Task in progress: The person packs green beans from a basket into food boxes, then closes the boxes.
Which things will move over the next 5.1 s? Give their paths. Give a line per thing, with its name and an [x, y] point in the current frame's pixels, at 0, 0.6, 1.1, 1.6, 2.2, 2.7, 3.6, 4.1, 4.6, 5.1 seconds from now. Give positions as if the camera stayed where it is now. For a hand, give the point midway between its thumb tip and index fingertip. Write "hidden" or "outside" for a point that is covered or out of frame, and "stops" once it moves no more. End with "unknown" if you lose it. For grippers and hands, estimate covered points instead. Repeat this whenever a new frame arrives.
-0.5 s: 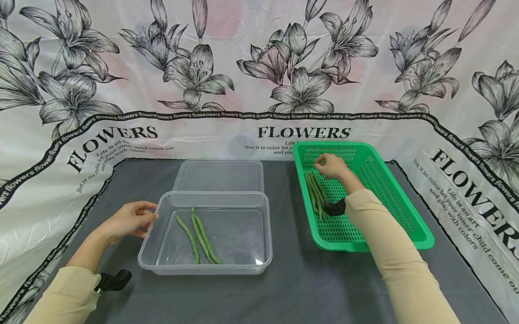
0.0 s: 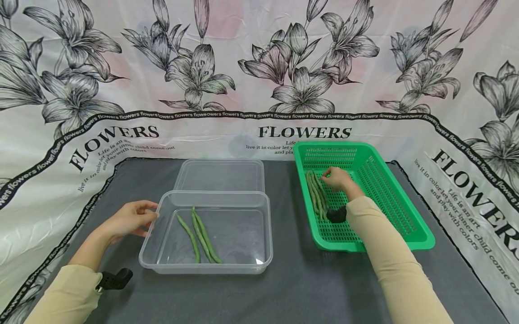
green bean: [323, 191] [323, 192] [323, 192] [325, 182] [326, 162] [312, 156] [261, 173] [235, 192] [212, 206] [199, 220]
right hand: [325, 177] [326, 188] [328, 189] [329, 182] [329, 160] [315, 155] [265, 173] [238, 189] [216, 204] [205, 217]

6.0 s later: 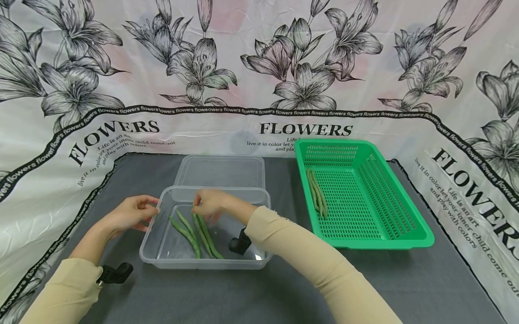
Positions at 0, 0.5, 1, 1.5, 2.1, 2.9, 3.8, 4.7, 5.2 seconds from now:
green bean: [320, 193] [320, 193] [320, 193] [320, 193] [320, 193] [321, 193] [321, 194] [334, 170] [328, 159]
right hand: [199, 208] [219, 177] [258, 155] [301, 148] [321, 166] [324, 188] [325, 187] [332, 166] [326, 152]

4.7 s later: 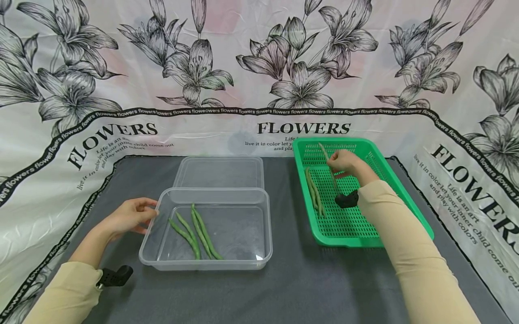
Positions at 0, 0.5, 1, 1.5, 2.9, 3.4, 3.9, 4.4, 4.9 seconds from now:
green bean: [331, 168] [324, 158] [305, 155] [282, 162] [226, 199] [212, 213] [211, 223] [217, 232] [219, 231]
right hand: [330, 164] [324, 151] [305, 148] [283, 156] [226, 194] [216, 208] [215, 215] [213, 209] [223, 186]

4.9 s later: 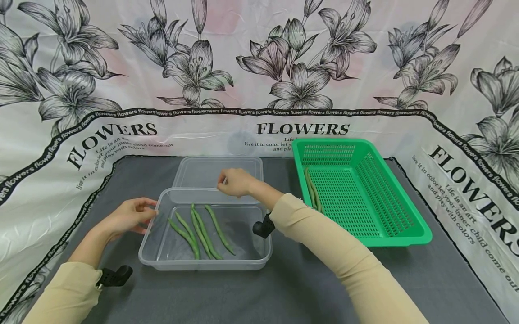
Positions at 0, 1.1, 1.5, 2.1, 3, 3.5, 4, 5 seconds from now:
green bean: [315, 191] [315, 191] [315, 191] [315, 191] [316, 194] [323, 186] [324, 165] [292, 164]
right hand: [223, 186] [287, 147] [310, 157] [314, 177] [317, 187] [323, 176] [323, 155] [292, 153]

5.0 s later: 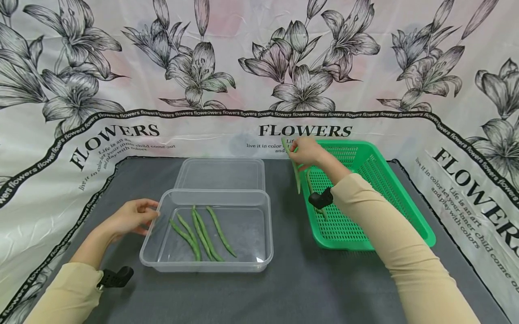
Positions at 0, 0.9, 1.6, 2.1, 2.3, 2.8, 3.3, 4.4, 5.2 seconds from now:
green bean: [294, 166] [253, 191] [226, 212] [216, 223] [216, 225] [215, 234] stops
right hand: [294, 154] [250, 180] [222, 200] [218, 210] [215, 213] [214, 202] [228, 176] [306, 150] [317, 173]

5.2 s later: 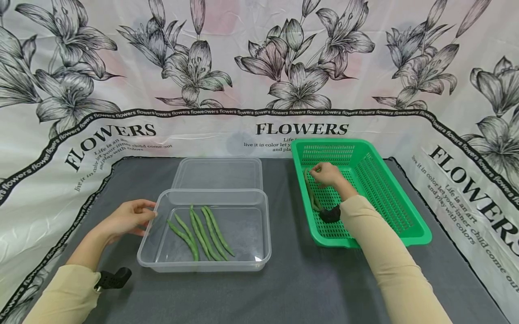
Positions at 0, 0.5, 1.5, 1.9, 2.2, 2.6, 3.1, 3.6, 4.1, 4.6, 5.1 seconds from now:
green bean: [311, 192] [310, 191] [311, 187] [316, 178] [320, 168] [319, 161] [299, 154] [272, 166] [252, 184] [237, 201] [231, 217]
right hand: [314, 171] [312, 179] [313, 179] [317, 171] [321, 163] [318, 155] [301, 152] [274, 164] [252, 180] [236, 197] [230, 212]

